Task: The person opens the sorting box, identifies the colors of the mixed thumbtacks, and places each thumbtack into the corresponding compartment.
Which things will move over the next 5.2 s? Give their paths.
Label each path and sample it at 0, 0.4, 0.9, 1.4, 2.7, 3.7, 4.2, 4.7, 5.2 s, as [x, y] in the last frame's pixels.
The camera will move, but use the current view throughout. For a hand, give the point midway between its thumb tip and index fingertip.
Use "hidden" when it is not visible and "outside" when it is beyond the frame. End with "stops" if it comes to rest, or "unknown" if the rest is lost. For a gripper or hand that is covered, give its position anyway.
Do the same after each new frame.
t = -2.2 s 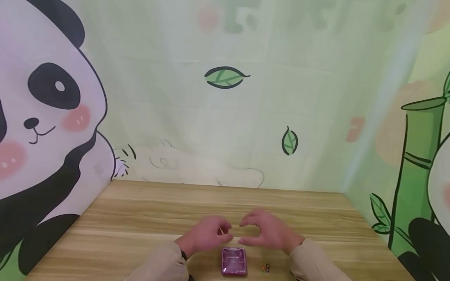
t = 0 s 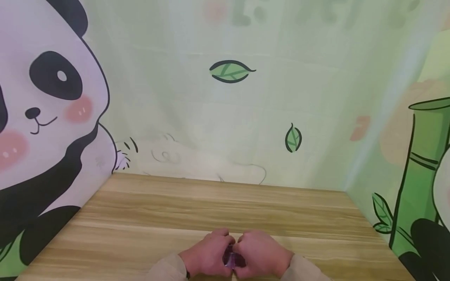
left hand: [230, 251] [230, 252] [230, 251] [229, 251] [229, 252] [230, 252] [231, 250] [232, 244] [233, 242]
right hand: [235, 255] [236, 254] [237, 255] [233, 257] [235, 255] [233, 241] [232, 235] [236, 232] [236, 228]

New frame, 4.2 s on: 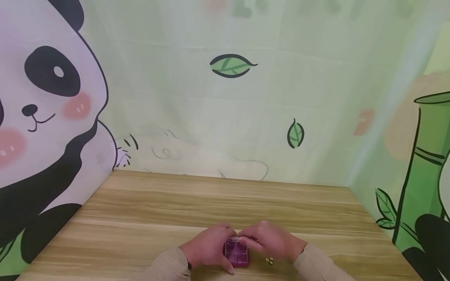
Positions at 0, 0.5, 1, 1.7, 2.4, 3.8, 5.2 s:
left hand: [233, 247] [234, 241] stops
right hand: [234, 232] [238, 229] [238, 225] [238, 221] [239, 222] [251, 231] [262, 249]

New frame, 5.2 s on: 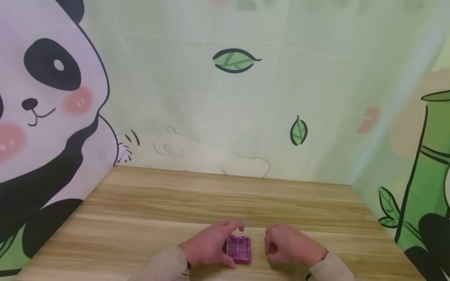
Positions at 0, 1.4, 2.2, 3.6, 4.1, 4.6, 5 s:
orange thumbtack: hidden hidden [261, 233] [259, 212] [260, 210] [258, 209] [257, 211]
right hand: [263, 246] [256, 235] [254, 228] [254, 208] stops

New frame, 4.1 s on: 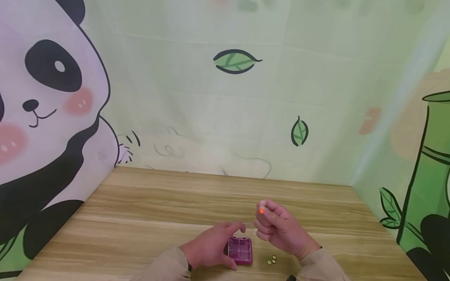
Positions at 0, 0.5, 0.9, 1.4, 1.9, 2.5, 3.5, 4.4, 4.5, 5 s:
orange thumbtack: [262, 211] [259, 211] [258, 212] [257, 215] [258, 215] [260, 216] [246, 233] [236, 240] [235, 240] hidden
right hand: [256, 207] [255, 208] [255, 208] [254, 210] [255, 211] [257, 212] [243, 225] [233, 233] stops

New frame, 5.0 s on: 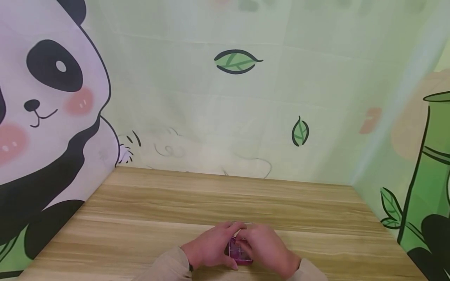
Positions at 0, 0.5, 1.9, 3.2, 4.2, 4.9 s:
right hand: [234, 235] [234, 236] [233, 237] [258, 241] [269, 249] [267, 250]

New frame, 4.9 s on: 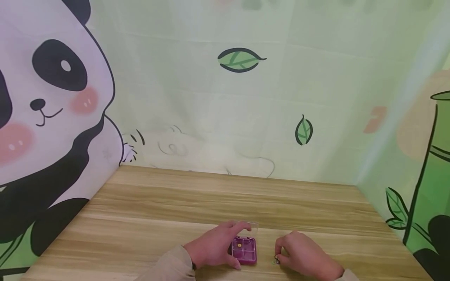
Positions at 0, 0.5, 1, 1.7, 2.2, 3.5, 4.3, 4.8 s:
black thumbtack: [277, 256] [276, 255] [272, 248] [262, 237] [259, 233] [254, 224] [256, 222] [258, 220]
right hand: [270, 250] [269, 248] [265, 241] [257, 231] [255, 227] [251, 219] [251, 216] [252, 215]

